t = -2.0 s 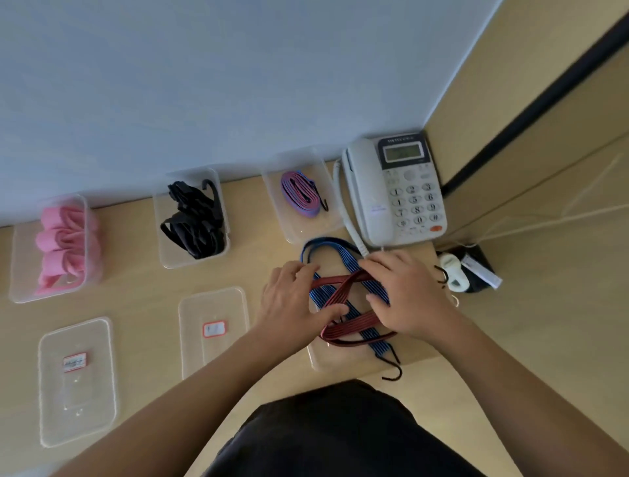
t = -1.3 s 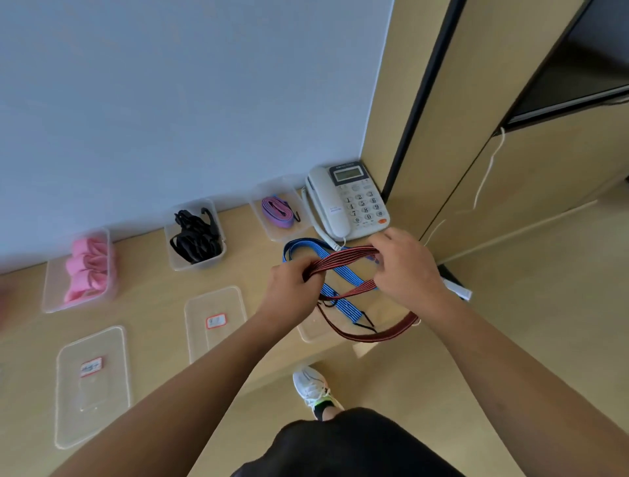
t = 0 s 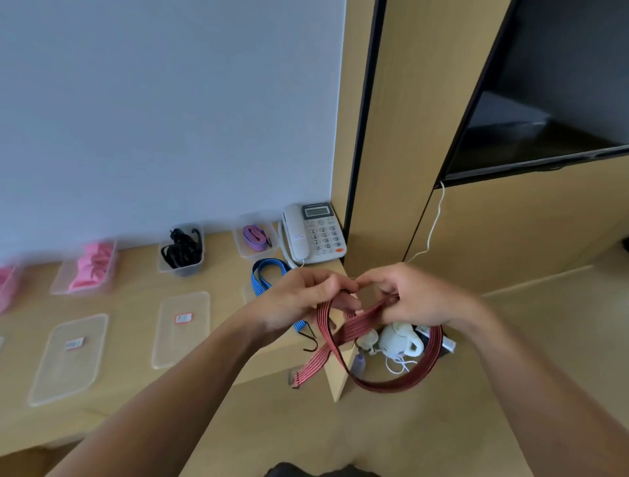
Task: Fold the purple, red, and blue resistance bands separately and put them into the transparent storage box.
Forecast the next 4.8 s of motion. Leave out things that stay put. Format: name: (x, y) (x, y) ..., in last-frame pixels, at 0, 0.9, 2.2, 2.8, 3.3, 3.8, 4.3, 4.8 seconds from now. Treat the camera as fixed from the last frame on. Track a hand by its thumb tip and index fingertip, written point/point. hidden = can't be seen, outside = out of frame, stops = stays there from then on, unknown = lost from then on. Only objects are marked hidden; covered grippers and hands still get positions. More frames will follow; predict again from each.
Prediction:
red striped elastic band with hooks: (366, 329) (348, 340) (293, 303) (287, 243) (251, 156) (247, 112) (257, 127) (246, 120)
left hand: (353, 283)/(358, 291) (355, 285)/(365, 279) (310, 270)/(314, 278) (284, 224)/(311, 214) (244, 121)/(278, 136) (250, 98)/(262, 105) (221, 53)/(272, 77) (231, 67)/(264, 78)
right hand: (366, 322)/(343, 291) (364, 315)/(355, 324) (312, 240)/(317, 237) (286, 210)/(289, 160) (228, 134)/(228, 83) (242, 32)/(231, 6) (270, 88)/(247, 53) (267, 100)/(238, 68)

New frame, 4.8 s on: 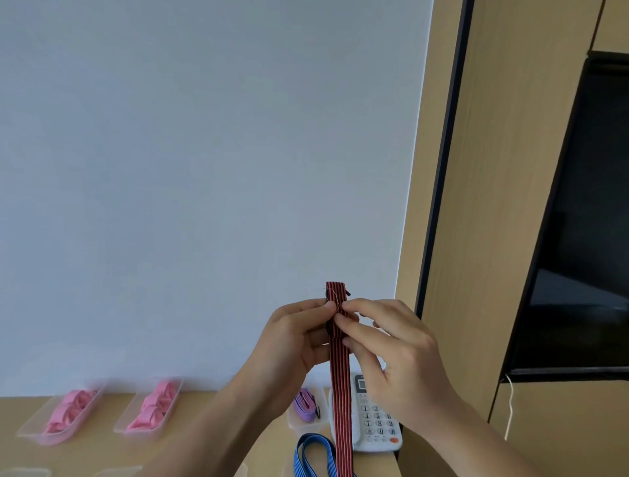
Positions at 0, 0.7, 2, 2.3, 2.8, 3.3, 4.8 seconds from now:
red striped elastic band with hooks: (338, 339) (335, 342) (321, 351) (320, 353) (337, 347) (351, 343) (343, 368)
left hand: (334, 305)/(354, 313) (332, 314)/(348, 337) (317, 313)/(332, 322) (320, 317)/(338, 324) (329, 316)/(350, 336) (340, 330)/(361, 344) (345, 333)/(351, 335)
right hand: (354, 327)/(340, 309) (347, 312)/(343, 289) (345, 348)/(320, 332) (334, 338)/(330, 321) (346, 319)/(344, 300) (361, 313)/(358, 292) (349, 346)/(341, 323)

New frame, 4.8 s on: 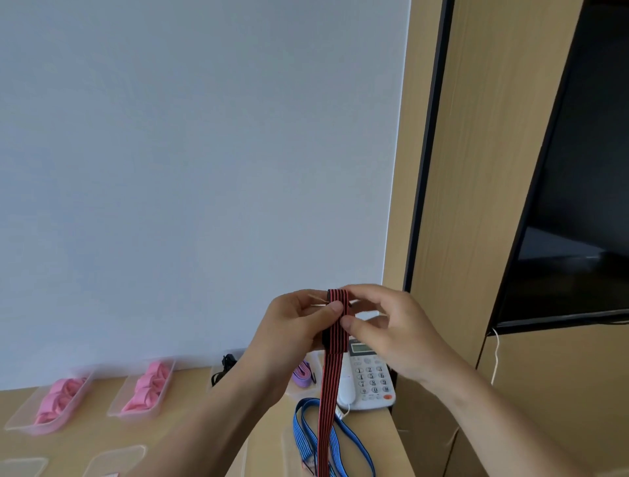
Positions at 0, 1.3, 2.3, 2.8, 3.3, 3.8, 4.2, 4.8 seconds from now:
red striped elastic band with hooks: (335, 339) (329, 348) (339, 352) (340, 374) (332, 362) (337, 355) (345, 350) (329, 373)
left hand: (335, 303)/(342, 305) (324, 304)/(340, 316) (331, 313)/(349, 358) (330, 306)/(352, 351) (331, 317)/(343, 337) (342, 317)/(346, 341) (334, 321)/(355, 354) (329, 325)/(337, 347)
right hand: (341, 317)/(331, 294) (351, 337)/(329, 329) (341, 328)/(342, 296) (344, 348)/(337, 329) (343, 345)/(343, 331) (345, 331)/(343, 309) (353, 322)/(352, 295) (347, 372)/(331, 361)

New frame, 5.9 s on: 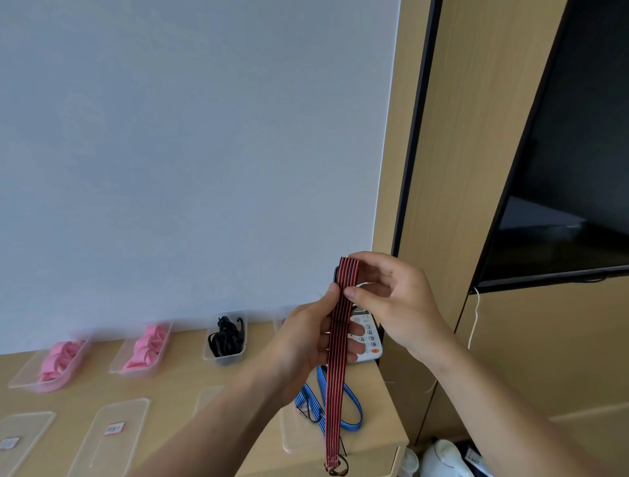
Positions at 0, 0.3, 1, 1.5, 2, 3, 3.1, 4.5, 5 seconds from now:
red striped elastic band with hooks: (342, 310) (344, 309) (332, 313) (327, 324) (337, 323) (345, 303) (350, 298) (336, 308) (345, 301)
left hand: (336, 284)/(358, 316) (336, 286)/(358, 323) (320, 283)/(344, 318) (325, 283)/(336, 295) (337, 295)/(325, 279) (335, 282)/(359, 318) (339, 287)/(363, 323) (342, 285)/(341, 296) (336, 287)/(359, 319)
right hand: (346, 291)/(347, 259) (350, 287)/(352, 259) (340, 296)/(338, 267) (341, 330)/(330, 319) (336, 317)/(331, 287) (350, 288)/(358, 261) (355, 286)/(365, 255) (336, 315)/(341, 274) (343, 298)/(354, 259)

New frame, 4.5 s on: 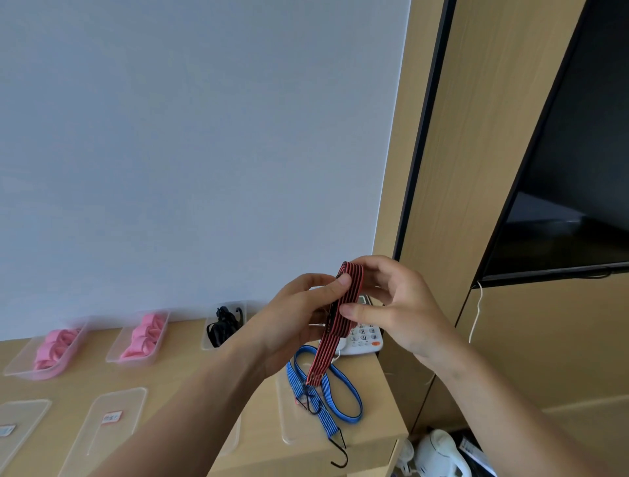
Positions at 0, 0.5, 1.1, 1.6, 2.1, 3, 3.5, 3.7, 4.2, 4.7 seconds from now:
red striped elastic band with hooks: (342, 303) (351, 296) (337, 311) (331, 324) (330, 319) (267, 323) (254, 327) (260, 313) (288, 306) (294, 318)
left hand: (349, 279)/(347, 290) (342, 281)/(365, 314) (332, 275)/(353, 296) (345, 306)/(331, 286) (330, 303)/(341, 322) (271, 309)/(285, 321) (258, 320)/(266, 327) (260, 306)/(265, 307) (285, 305)/(286, 298) (283, 325)/(276, 319)
right hand: (341, 310)/(347, 268) (349, 293)/(361, 252) (333, 318)/(346, 290) (332, 335)/(329, 290) (331, 311)/(334, 281) (275, 352)/(274, 341) (289, 339)/(282, 327) (298, 337)/(297, 325) (295, 297)/(285, 301) (291, 324)/(293, 313)

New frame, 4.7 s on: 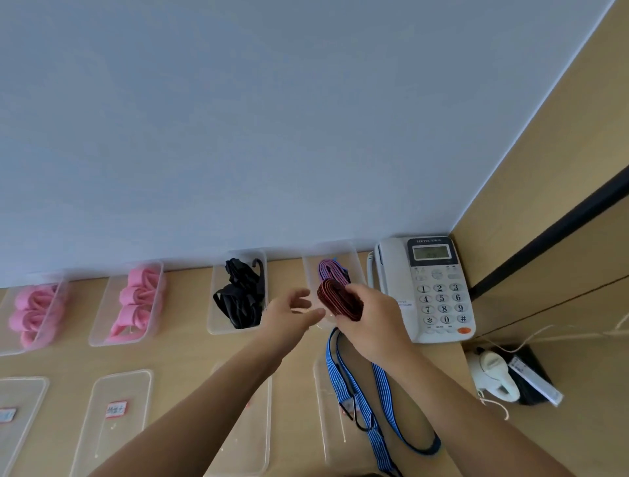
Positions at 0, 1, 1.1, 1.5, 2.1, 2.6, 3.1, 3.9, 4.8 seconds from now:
red striped elastic band with hooks: (339, 299) (327, 297) (325, 296) (328, 297) (328, 303) stops
blue striped elastic band with hooks: (371, 403) (371, 403) (371, 403) (371, 403) (371, 403) (371, 403) (372, 374) outside outside
left hand: (322, 308)/(311, 290) (322, 304)/(321, 279) (321, 304)/(319, 285) (321, 303)/(324, 277) (324, 299)/(329, 274) (325, 355)/(314, 346) (341, 373)/(321, 389) (383, 467)/(404, 461) outside
right hand: (336, 314)/(338, 291) (329, 313)/(337, 297) (335, 316)/(335, 306) (334, 310)/(333, 294) (328, 312)/(330, 282) (345, 384)/(358, 385) (372, 407)/(375, 407) outside outside

